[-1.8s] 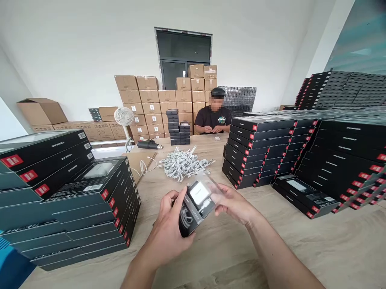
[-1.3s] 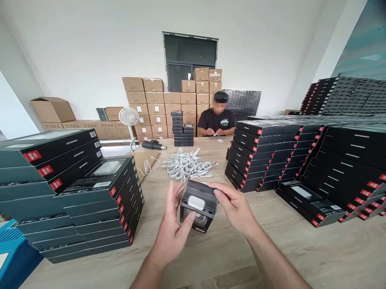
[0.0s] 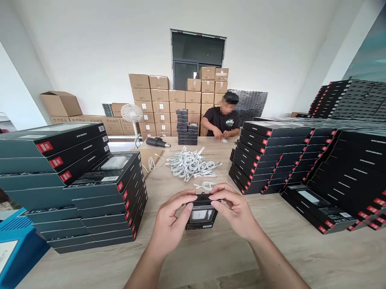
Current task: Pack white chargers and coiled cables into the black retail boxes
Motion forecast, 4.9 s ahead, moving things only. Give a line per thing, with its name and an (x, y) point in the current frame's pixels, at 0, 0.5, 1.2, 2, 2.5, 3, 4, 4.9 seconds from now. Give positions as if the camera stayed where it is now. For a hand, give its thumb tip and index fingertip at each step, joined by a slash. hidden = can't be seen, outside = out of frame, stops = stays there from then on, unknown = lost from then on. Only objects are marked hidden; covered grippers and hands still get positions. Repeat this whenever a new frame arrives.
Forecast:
black retail box with window: (201, 213) (199, 214) (197, 214) (108, 159) stops
black retail box with window: (316, 206) (316, 206) (316, 206) (316, 206) (316, 206) (309, 204) (183, 204) (187, 222)
left hand: (191, 205)/(199, 199) (189, 202)/(195, 197) (188, 209)/(189, 192) (181, 218)/(179, 198) (187, 208)/(191, 204) (201, 213)/(200, 215) (194, 214)/(176, 185) (195, 232)/(202, 203)
right hand: (213, 202)/(210, 201) (214, 203)/(207, 197) (211, 203)/(205, 191) (102, 167)/(106, 148) (160, 192)/(167, 155) (320, 217)/(312, 203) (195, 206)/(197, 195) (207, 216)/(202, 200)

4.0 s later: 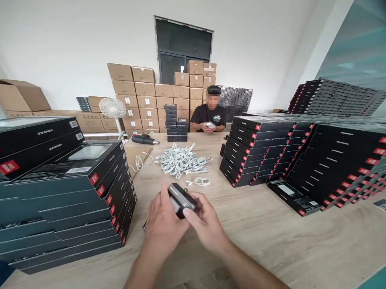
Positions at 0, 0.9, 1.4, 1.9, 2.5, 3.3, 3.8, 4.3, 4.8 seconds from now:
black retail box with window: (175, 205) (178, 223) (167, 222) (172, 223) (158, 217) (151, 216) stops
clear tray with white charger: hidden hidden hidden hidden (206, 216) (196, 229) (203, 230) (202, 233) (202, 233)
coiled white cable: (200, 182) (200, 182) (200, 182) (200, 182) (200, 182) (200, 185) (202, 178) (182, 197) (186, 196)
left hand: (186, 213)/(166, 184) (188, 231)/(195, 201) (186, 218)/(183, 194) (191, 216)/(191, 190) (181, 203)/(173, 185) (190, 217)/(188, 201) (193, 215)/(192, 203) (185, 199)/(185, 207) (182, 198)/(188, 211)
right hand: (188, 205)/(189, 194) (200, 214)/(194, 198) (197, 203)/(190, 202) unknown

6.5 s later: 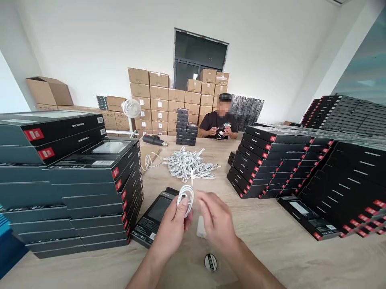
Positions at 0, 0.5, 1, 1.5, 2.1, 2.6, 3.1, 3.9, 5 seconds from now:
clear tray with white charger: (206, 242) (206, 242) (206, 242) (206, 242) (206, 242) (205, 229) (191, 195) (184, 196) (186, 199)
coiled white cable: (185, 200) (192, 206) (191, 207) (192, 212) (212, 205) (219, 199) (202, 208) (192, 210) (193, 211)
left hand: (190, 198)/(192, 210) (194, 204)/(194, 216) (194, 203)/(194, 215) (194, 207)/(195, 215) (201, 206)/(196, 220) (197, 234)/(196, 238) (200, 206)/(191, 200) (193, 203)/(180, 198) (196, 211)/(185, 196)
right hand: (202, 201)/(194, 191) (201, 193)/(199, 198) (200, 208)/(197, 219) (196, 207)/(187, 201) (211, 187)/(208, 196) (226, 183)/(221, 193) (204, 197)/(202, 196) (197, 202)/(197, 188) (196, 206)/(194, 193)

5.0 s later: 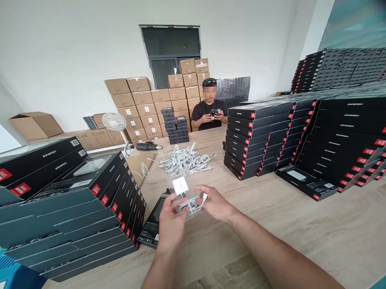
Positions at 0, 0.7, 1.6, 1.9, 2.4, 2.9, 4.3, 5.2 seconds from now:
clear tray with white charger: (186, 197) (174, 204) (182, 207) (189, 210) (185, 212) (186, 214) (181, 211) (180, 208)
coiled white cable: (191, 206) (184, 211) (191, 216) (195, 223) (189, 226) (187, 230) (184, 224) (182, 220)
left hand: (191, 206)/(180, 195) (177, 201)/(174, 188) (185, 206)/(180, 192) (192, 210)/(191, 192) (186, 215)/(183, 197) (183, 217)/(181, 198) (175, 213)/(170, 192) (176, 210)/(173, 195)
right hand: (192, 202)/(190, 189) (192, 193)/(195, 194) (197, 189)/(198, 189) (200, 195)/(194, 199) (192, 202)/(183, 200) (192, 200)/(181, 195) (187, 202)/(183, 188) (187, 199)/(181, 194)

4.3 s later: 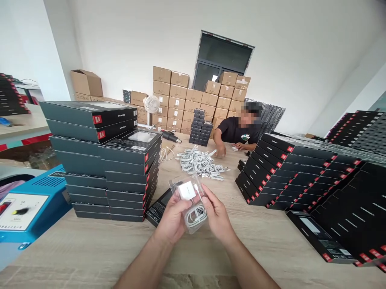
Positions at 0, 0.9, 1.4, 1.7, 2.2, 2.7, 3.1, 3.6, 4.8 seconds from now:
left hand: (195, 202)/(191, 183) (197, 200)/(194, 186) (199, 200)/(194, 188) (196, 203)/(194, 187) (197, 201)/(192, 185) (194, 202)/(191, 187) (200, 204)/(195, 187) (200, 200)/(196, 189) (198, 203)/(190, 186)
right hand: (203, 198)/(201, 184) (204, 196)/(198, 189) (202, 196)/(197, 192) (205, 196)/(196, 196) (201, 197)/(195, 194) (201, 197)/(195, 198) (201, 198)/(195, 200) (206, 193)/(198, 199) (201, 207)/(198, 200)

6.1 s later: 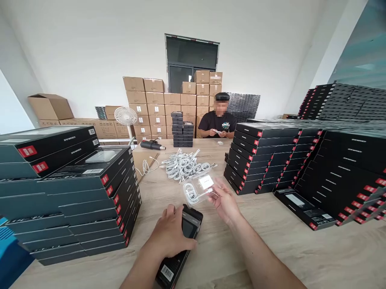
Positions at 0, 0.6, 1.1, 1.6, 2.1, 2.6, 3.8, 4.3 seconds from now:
black retail box with window: (179, 247) (169, 232) (190, 223) (185, 215) (183, 222) (180, 229) (122, 160) (52, 168)
clear tray with white charger: (200, 187) (198, 197) (206, 204) (187, 212) (185, 222) (183, 230) (134, 148) hidden
coiled white cable: (191, 193) (192, 203) (196, 213) (185, 224) (193, 221) (192, 228) hidden hidden
left hand: (195, 246)/(188, 210) (183, 233)/(183, 191) (189, 238)/(191, 190) (183, 211)/(164, 184) (172, 209)/(177, 204) (172, 210)/(177, 209) (171, 210)/(172, 208) (183, 218)/(184, 212)
right hand: (212, 184)/(216, 178) (212, 188)/(211, 177) (210, 215)/(203, 198) (205, 192)/(196, 187) (201, 200)/(200, 205) (196, 207)/(193, 207) (142, 144)/(142, 145) (63, 192)/(68, 160)

